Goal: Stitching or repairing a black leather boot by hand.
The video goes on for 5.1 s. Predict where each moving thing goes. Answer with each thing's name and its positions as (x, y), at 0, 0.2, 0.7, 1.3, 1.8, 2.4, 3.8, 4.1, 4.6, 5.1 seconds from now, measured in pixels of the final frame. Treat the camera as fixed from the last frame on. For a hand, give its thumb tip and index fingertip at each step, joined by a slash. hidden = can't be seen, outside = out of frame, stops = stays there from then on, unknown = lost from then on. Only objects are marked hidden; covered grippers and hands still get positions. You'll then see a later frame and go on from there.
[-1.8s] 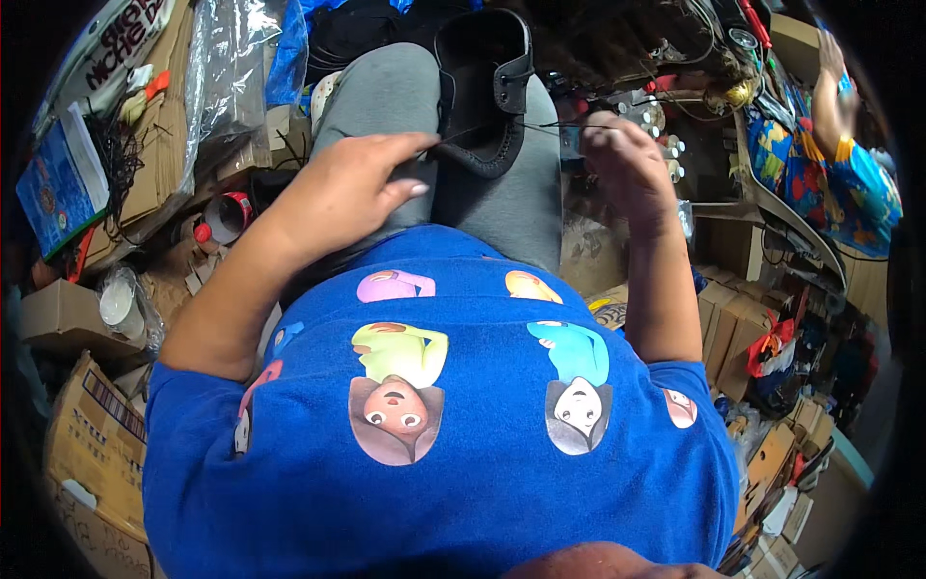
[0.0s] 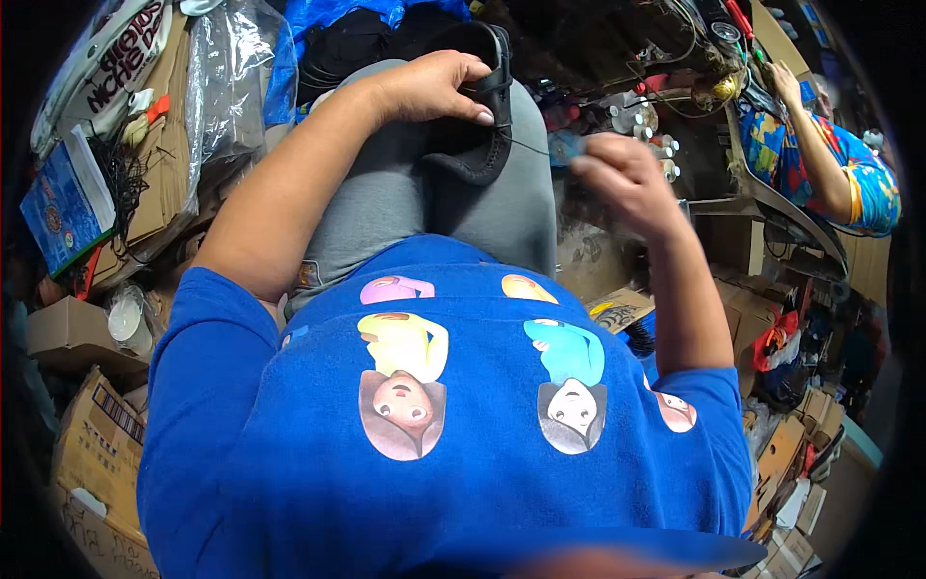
black leather boot: (475, 107) (477, 110) (474, 111) (469, 106) (471, 104) (471, 101) (498, 95) (496, 91) stops
black sewing thread: (530, 146) (532, 147) (526, 145) (527, 139) (529, 137) (529, 136) hidden hidden (551, 137) hidden
metal sewing needle: hidden (532, 123) (513, 127) (516, 120) (520, 119) (515, 119) hidden hidden hidden hidden
left hand: (488, 125)/(488, 107) (485, 125)/(486, 111) (455, 131)/(484, 109) (478, 113)/(490, 104) (482, 113)/(498, 101) (483, 113)/(496, 100) (513, 114)/(524, 111) (519, 112)/(523, 112) (520, 110)/(523, 108) (509, 114)/(519, 110)
right hand: (564, 159)/(577, 169) (564, 155)/(553, 135) (548, 138)/(530, 122) (545, 129)/(530, 116) (548, 120)/(535, 108) (547, 128)/(530, 117) (558, 133)/(542, 123) (564, 132)/(544, 122) (563, 127)/(553, 115) (549, 130)/(536, 122)

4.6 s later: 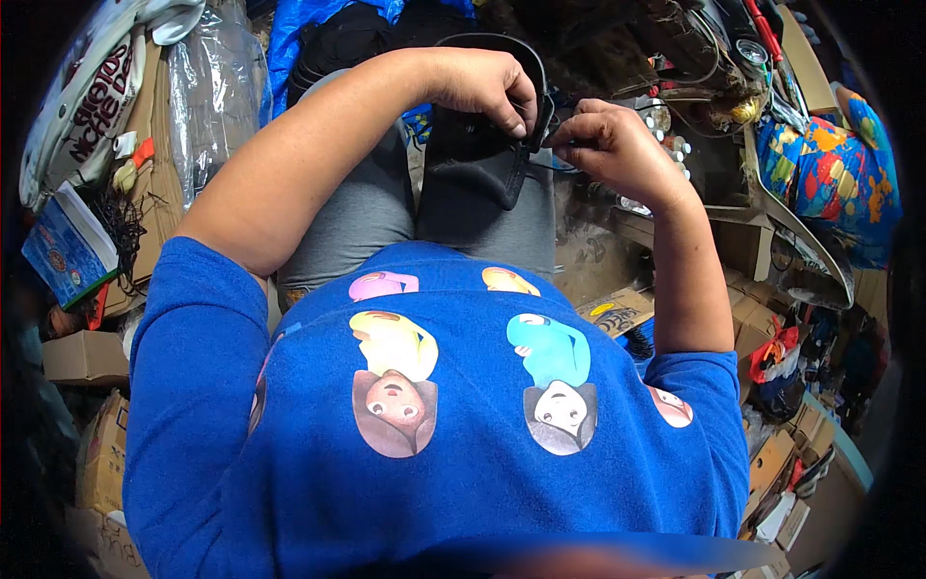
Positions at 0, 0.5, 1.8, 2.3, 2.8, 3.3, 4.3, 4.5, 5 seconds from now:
black leather boot: (488, 123) (485, 123) (463, 128) (478, 121) (481, 117) (475, 124) (470, 123) (468, 119) (468, 129)
black sewing thread: (550, 166) hidden (384, 136) hidden hidden hidden hidden hidden hidden
metal sewing needle: hidden hidden (336, 117) (480, 174) (480, 149) (479, 156) (471, 149) (511, 141) (517, 153)
left hand: (517, 138)/(522, 132) (505, 143)/(517, 134) (299, 141)/(319, 120) (440, 173)/(456, 167) (436, 144)/(458, 136) (443, 166)/(457, 152) (452, 160)/(459, 140) (468, 151)/(468, 132) (451, 151)/(470, 139)
right hand: (563, 156)/(553, 142) (548, 157)/(536, 146) (532, 163)/(511, 145) (539, 154)/(516, 137) (549, 148)/(522, 137) (547, 163)/(517, 144) (520, 168)/(505, 141) (514, 163)/(503, 138) (499, 163)/(509, 154)

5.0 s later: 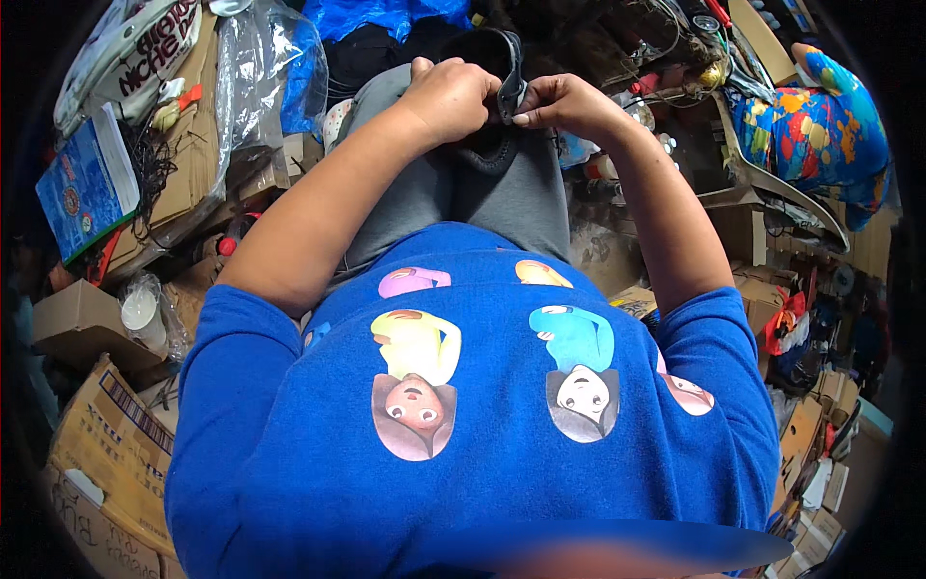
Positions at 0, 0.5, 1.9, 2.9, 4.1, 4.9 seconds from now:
black sewing thread: hidden (530, 129) hidden (425, 118) hidden hidden
left hand: (476, 115)/(491, 108) (477, 117)/(486, 110) (468, 125)/(476, 119) (337, 73)/(337, 87) (502, 120)/(501, 101) (498, 117)/(509, 109)
right hand: (517, 126)/(524, 120) (550, 134)/(545, 130) (539, 122)/(532, 118) (592, 78)/(587, 87) (535, 130)/(527, 116) (540, 137)/(527, 128)

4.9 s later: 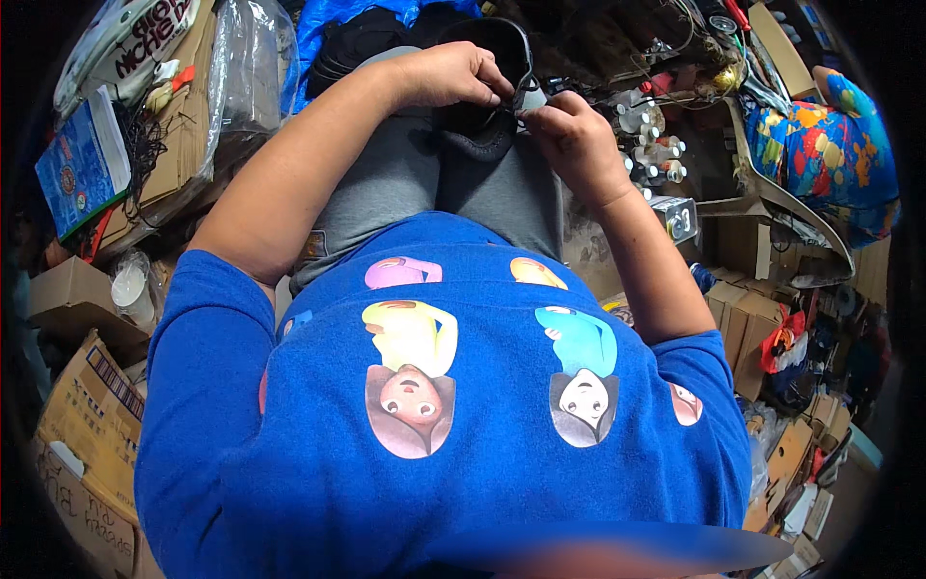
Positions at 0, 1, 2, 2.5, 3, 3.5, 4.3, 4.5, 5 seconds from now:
black sewing thread: hidden (520, 117) (431, 91) (476, 120) (536, 164) stops
metal sewing needle: hidden hidden hidden hidden hidden (466, 96) (492, 102) stops
left hand: (493, 105)/(506, 98) (462, 124)/(467, 94) (327, 73)/(334, 58) (498, 111)/(502, 85) (496, 102)/(497, 57) (441, 96)/(475, 75) (458, 96)/(471, 89) stops
right hand: (537, 128)/(524, 118) (533, 124)/(537, 123) (588, 146)/(568, 142) (516, 125)/(525, 123) (570, 135)/(573, 137) (556, 136)/(537, 112) (548, 125)/(529, 80) (548, 127)/(529, 81) (532, 128)/(523, 105)

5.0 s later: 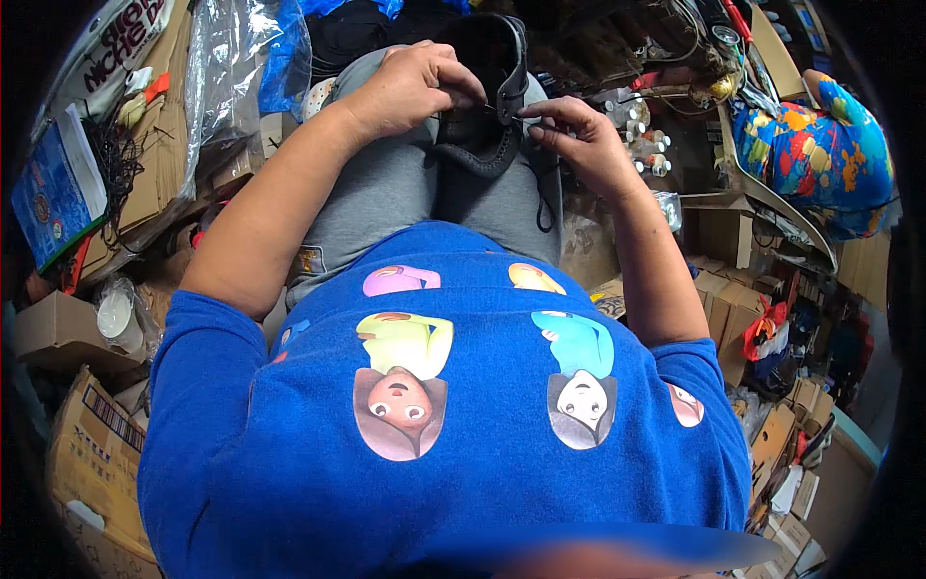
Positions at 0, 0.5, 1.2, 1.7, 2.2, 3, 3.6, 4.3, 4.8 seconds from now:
black leather boot: (482, 96) (481, 92) (479, 94) (479, 94) (479, 94) (538, 53) (451, 74) (393, 130) (377, 141)
black sewing thread: (540, 179) (534, 180) (525, 133) (422, 108) (390, 114) (450, 90) (503, 74) (425, 59) hidden
metal sewing needle: (492, 107) (519, 107) (597, 65) hidden hidden hidden hidden hidden (399, 78)
left hand: (457, 106)/(476, 100) (486, 116)/(489, 99) (342, 31)/(351, 27) (339, 107)/(317, 101) (255, 81)/(255, 40) (543, 0)/outside (412, 27)/outside (375, 84)/(370, 82) (368, 80)/(370, 81)
right hand: (532, 137)/(523, 113) (517, 126)/(513, 111) (631, 79)/(615, 73) (587, 140)/(596, 142) (645, 147)/(632, 140) (549, 88)/(588, 53) (615, 210)/(587, 202) (794, 147)/(779, 122) (424, 93)/(418, 77)

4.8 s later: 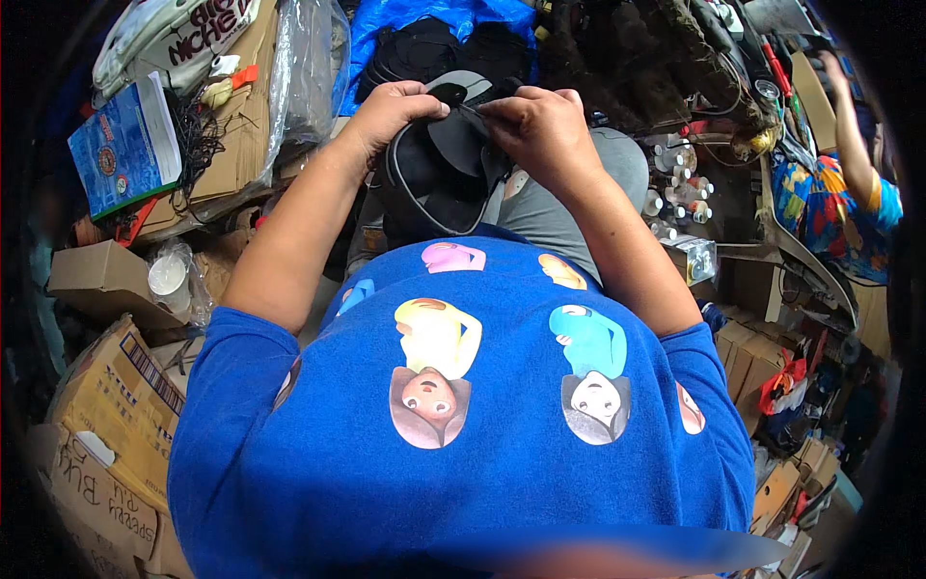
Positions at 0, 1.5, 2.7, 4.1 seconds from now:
black leather boot: (446, 162) (447, 156) (454, 160) (490, 134)
left hand: (443, 106)/(445, 106) (437, 105)/(443, 109) (448, 114)/(452, 111) (461, 145)/(473, 103)
right hand: (493, 126)/(488, 110) (497, 127)/(497, 119) (492, 132)/(490, 128) (514, 138)/(513, 117)

